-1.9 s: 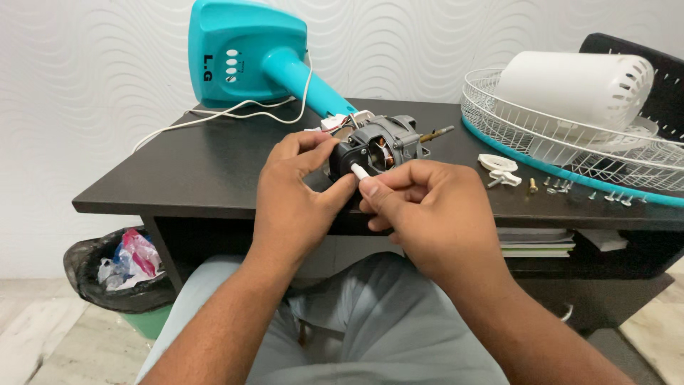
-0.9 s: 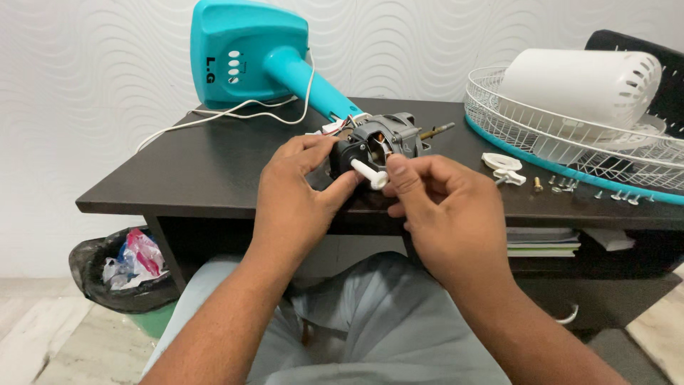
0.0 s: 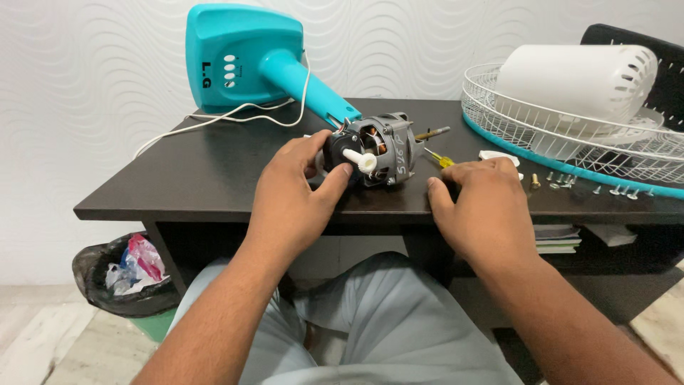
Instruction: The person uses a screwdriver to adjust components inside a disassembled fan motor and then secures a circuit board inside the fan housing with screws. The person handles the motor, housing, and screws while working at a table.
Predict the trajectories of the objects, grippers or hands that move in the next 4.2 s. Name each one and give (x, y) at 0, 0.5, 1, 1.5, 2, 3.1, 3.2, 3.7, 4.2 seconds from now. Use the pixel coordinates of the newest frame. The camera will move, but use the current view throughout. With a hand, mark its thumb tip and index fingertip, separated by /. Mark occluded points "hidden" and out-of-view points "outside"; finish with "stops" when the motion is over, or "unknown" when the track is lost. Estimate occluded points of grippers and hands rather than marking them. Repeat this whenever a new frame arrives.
grey fan motor with white knob: (371, 151) (375, 153) (374, 153) (377, 152) (379, 151) (378, 149) (377, 147) (380, 144) (381, 129)
teal fan base housing: (248, 62) (248, 62) (248, 62) (248, 62) (248, 62) (248, 62) (248, 62) (235, 60) (197, 81)
left hand: (347, 171)/(333, 134) (344, 175)/(330, 132) (343, 174)/(328, 132) (346, 177)/(336, 135) (347, 179)/(332, 136) (268, 113)/(271, 120) (214, 60)/(224, 93) (203, 87)/(183, 71) (204, 99)/(182, 79)
right hand: (432, 185)/(446, 178) (435, 192)/(445, 168) (425, 190)/(425, 184) (427, 190)/(424, 185) (428, 191)/(426, 185) (355, 175)/(426, 112) (346, 181)/(428, 113) (343, 178)/(430, 109) (363, 159)/(427, 90)

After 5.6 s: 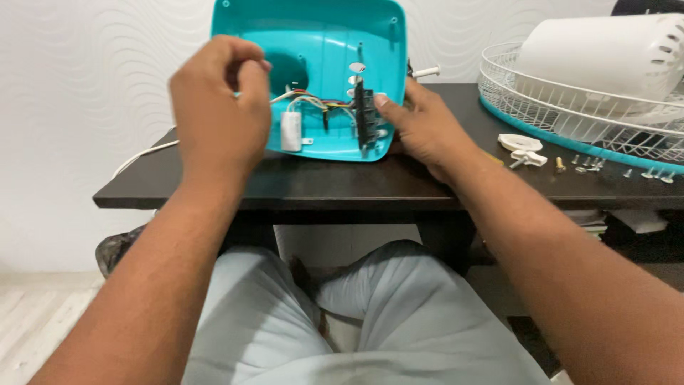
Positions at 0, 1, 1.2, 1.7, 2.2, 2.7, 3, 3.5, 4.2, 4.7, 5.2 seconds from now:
teal fan base housing: (310, 77) (309, 78) (313, 79) (317, 79) stops
black switch circuit board: (366, 115) (373, 113) (377, 107) (387, 98) (392, 84) (388, 86) (387, 86) (382, 84) stops
left hand: (247, 63)/(262, 60) (248, 99)/(254, 102) (251, 97)/(261, 106) (261, 96)/(269, 112) (274, 98)/(270, 92) (286, 100)/(268, 90) (289, 102)/(268, 87) (289, 103)/(270, 84) (286, 108)/(264, 82) (286, 114)/(266, 82) (288, 116)/(267, 85)
right hand: (376, 99)/(371, 87) (385, 91)/(406, 85) (370, 113)/(398, 92) (377, 95)/(395, 77) (390, 75)/(394, 61) (388, 78)/(392, 66) (386, 80)/(393, 66) (380, 87)/(394, 75) (383, 101)/(390, 102) (378, 95)/(387, 101) (378, 100)/(387, 111)

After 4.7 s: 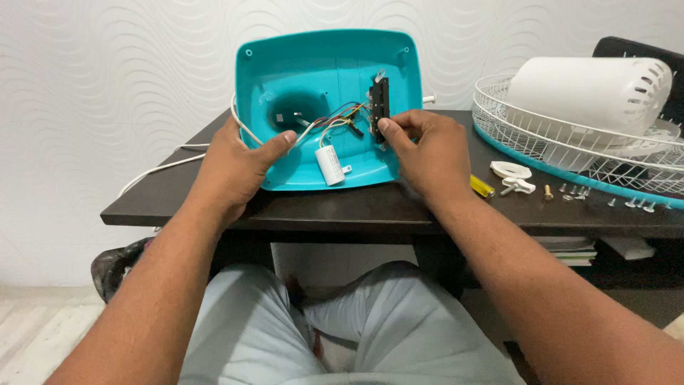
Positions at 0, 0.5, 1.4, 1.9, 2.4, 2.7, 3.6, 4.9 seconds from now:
black switch circuit board: (379, 109) (381, 112) (379, 117) stops
left hand: (294, 139)/(276, 109) (296, 141)/(277, 111) (281, 130)/(272, 121) (301, 93)/(229, 28) (363, 109)/(340, 45) (366, 121)/(346, 55) (365, 119)/(343, 49) (367, 117)/(342, 49)
right hand: (381, 123)/(389, 127) (381, 127)/(389, 137) (373, 126)/(378, 122) (369, 126)/(379, 121) (374, 127)/(378, 131) (374, 128)/(379, 136) (607, 163)/(616, 167) (678, 206)/(677, 200)

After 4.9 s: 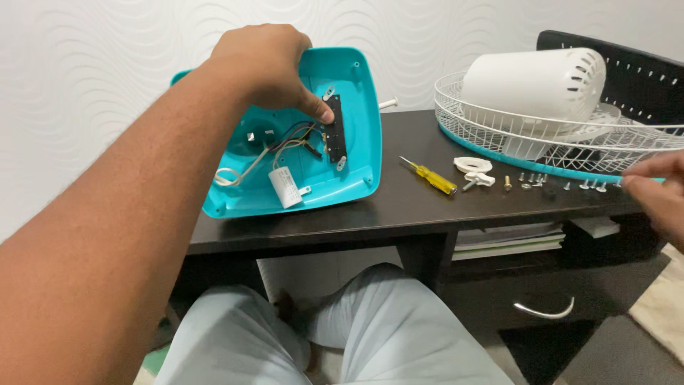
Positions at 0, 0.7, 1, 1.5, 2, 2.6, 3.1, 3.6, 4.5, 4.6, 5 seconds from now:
small black plastic piece: (549, 194) (537, 203) (514, 194) stops
right hand: (631, 182)/(631, 176) (544, 204)/(551, 200) (548, 172)/(560, 168) (568, 202)/(569, 189) (584, 195)/(583, 184) (561, 183)/(565, 176) (557, 190)/(568, 188) (558, 191)/(567, 186) (560, 195)/(563, 190) (560, 197)/(564, 193) (557, 204)/(561, 191)

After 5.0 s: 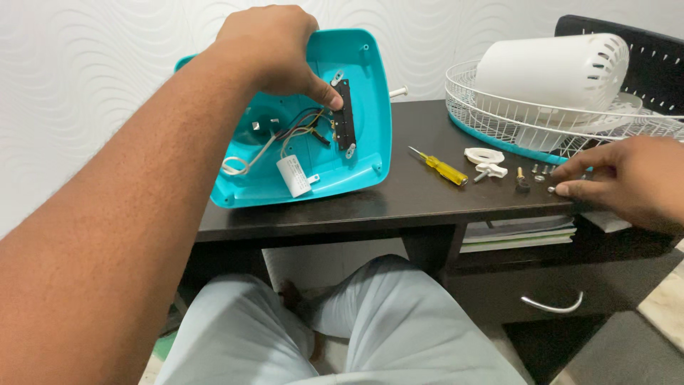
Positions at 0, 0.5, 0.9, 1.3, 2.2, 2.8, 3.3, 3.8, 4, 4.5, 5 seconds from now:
small silver screw: (552, 189) (541, 189) (451, 135) (344, 71) (334, 78) (334, 72) (334, 79) stops
right hand: (565, 197)/(569, 184) (549, 197)/(558, 196) (430, 145)/(434, 145) (348, 68)/(345, 68) (342, 71)/(340, 72) (335, 72)/(344, 73) (337, 80)/(340, 72) (334, 75)/(345, 81) (333, 76)/(347, 70) (329, 72)/(346, 81) (337, 77)/(340, 78)

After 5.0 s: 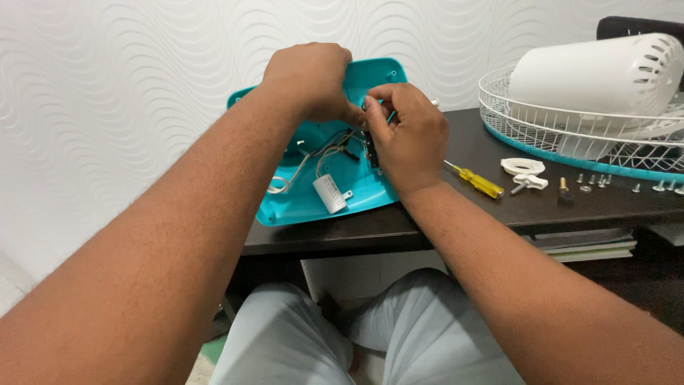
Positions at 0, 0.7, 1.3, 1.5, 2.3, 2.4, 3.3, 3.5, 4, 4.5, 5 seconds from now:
right hand: (369, 99)/(373, 101) (370, 102)/(375, 102) (368, 102)/(380, 104) (372, 105)/(379, 99) (369, 103)/(376, 102) (369, 101)/(379, 106) (373, 105)/(377, 99) (371, 102)/(375, 102) (371, 103)/(376, 100) (618, 177)/(620, 177) (607, 190)/(620, 175)

